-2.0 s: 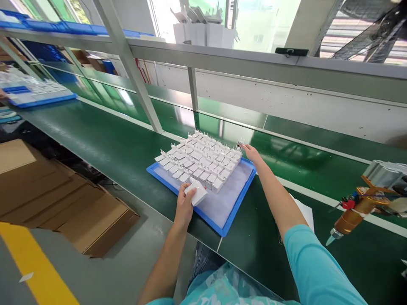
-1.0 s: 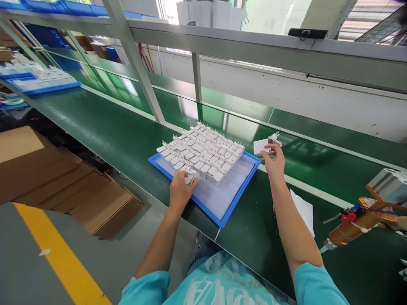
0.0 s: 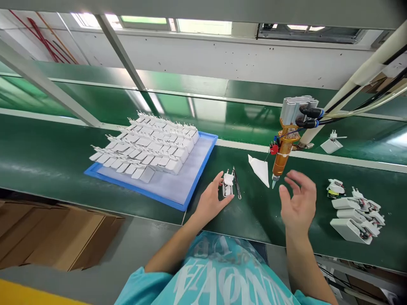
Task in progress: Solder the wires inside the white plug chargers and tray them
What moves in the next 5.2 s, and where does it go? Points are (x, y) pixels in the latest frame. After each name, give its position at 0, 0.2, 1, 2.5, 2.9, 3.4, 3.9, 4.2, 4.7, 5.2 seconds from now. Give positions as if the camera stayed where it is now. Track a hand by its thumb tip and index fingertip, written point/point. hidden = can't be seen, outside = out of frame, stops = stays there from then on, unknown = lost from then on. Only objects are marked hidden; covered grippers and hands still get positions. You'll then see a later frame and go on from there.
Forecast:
white plug charger: (228, 184) (230, 184) (216, 183) (217, 197) (219, 200) (220, 198) (203, 191) (198, 193) (172, 182) (175, 179)
orange pneumatic glue dispenser: (286, 142) (283, 143) (230, 132) (226, 146) (225, 148) (227, 145) (242, 131) (248, 131) stops
left hand: (231, 197)/(223, 174) (229, 195)/(231, 176) (221, 190)/(218, 184) (226, 198)/(222, 186) (231, 200)/(224, 186) (231, 199)/(223, 189) (205, 191)/(199, 186) (199, 190)/(197, 188) (180, 183)/(171, 180) (177, 177)/(174, 169)
right hand: (279, 187)/(290, 174) (273, 172)/(280, 153) (205, 155)/(219, 151) (199, 168)/(218, 167) (205, 170)/(216, 174) (202, 171)/(217, 170) (220, 151)/(228, 148) (224, 147)/(233, 146) stops

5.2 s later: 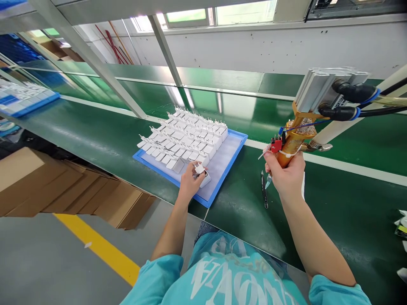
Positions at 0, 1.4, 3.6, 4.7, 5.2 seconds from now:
white plug charger: (202, 175) (186, 171) hidden hidden hidden
white plug charger: (355, 152) (355, 152) (311, 218) (259, 196) (256, 200)
orange pneumatic glue dispenser: (297, 136) (296, 132) (294, 118) (291, 127) (281, 134)
left hand: (204, 172)/(202, 164) (184, 165)/(185, 162) (248, 202)/(247, 181) (253, 198)/(248, 189) unknown
right hand: (263, 151)/(272, 154) (263, 151)/(270, 152) (275, 145)/(282, 153) (273, 148)/(276, 141) unknown

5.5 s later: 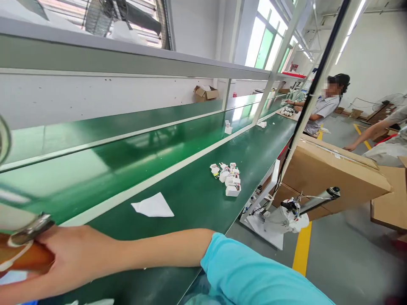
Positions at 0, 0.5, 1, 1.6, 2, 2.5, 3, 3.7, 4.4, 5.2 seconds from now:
white plug charger: (105, 302) outside outside outside (123, 300) (123, 300) (123, 290) (93, 302) (105, 277) (112, 280)
orange pneumatic glue dispenser: (11, 233) outside outside outside outside outside outside (45, 204) (43, 206) (41, 204)

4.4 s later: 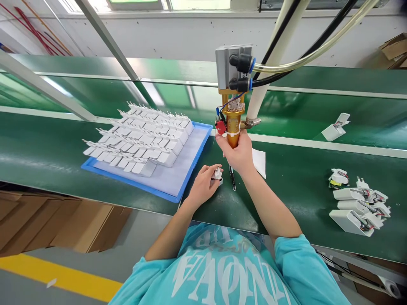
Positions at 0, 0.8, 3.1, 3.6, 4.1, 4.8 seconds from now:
white plug charger: (335, 130) (335, 130) hidden hidden hidden (225, 173)
orange pneumatic glue dispenser: (233, 117) (233, 115) hidden hidden (259, 113) (251, 113)

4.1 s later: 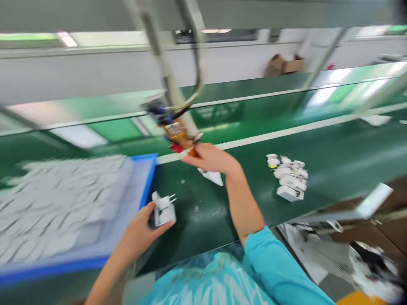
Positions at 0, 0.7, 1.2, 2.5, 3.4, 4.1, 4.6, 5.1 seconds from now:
white plug charger: hidden (161, 204) (158, 211) (152, 220) (165, 224) (167, 224) (166, 215) (151, 232)
orange pneumatic glue dispenser: (178, 134) (165, 137) (131, 157) (125, 168) (108, 181) (110, 182) (109, 176) (167, 149)
right hand: (177, 161)/(192, 165) (164, 157)/(171, 157) (116, 189)/(138, 179) (125, 193)/(140, 188) (101, 215)/(139, 208) (118, 210)/(139, 208) (117, 207)/(135, 203) (169, 168)/(173, 157)

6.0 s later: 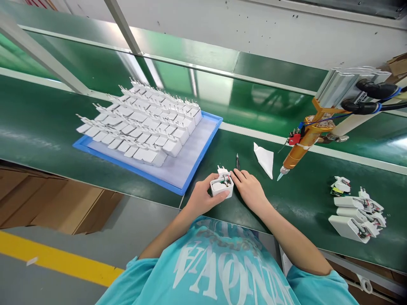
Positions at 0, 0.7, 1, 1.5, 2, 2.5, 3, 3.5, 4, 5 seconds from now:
white plug charger: (222, 184) (222, 182) (231, 185) (229, 183) (220, 183) (221, 181) (230, 187) (230, 189) (230, 188) (167, 160)
black metal tweezers: (237, 164) (252, 210) (256, 213) (264, 202) (241, 174) (240, 175) (243, 172) stops
left hand: (228, 191)/(225, 182) (228, 189)/(226, 177) (235, 194)/(235, 181) (234, 191)/(231, 178) (227, 191)/(224, 178) (227, 188)/(222, 173) (233, 186)/(228, 172) (236, 188)/(229, 172) (229, 193)/(230, 187) (175, 162)/(165, 164)
right hand: (238, 180)/(231, 173) (247, 208)/(248, 208) (247, 210)/(248, 210) (255, 203)/(259, 200) (244, 182)/(233, 179) (238, 182)/(233, 172) (236, 186)/(236, 181) (234, 189)/(234, 184) (232, 185)/(231, 183) (225, 190)/(222, 192)

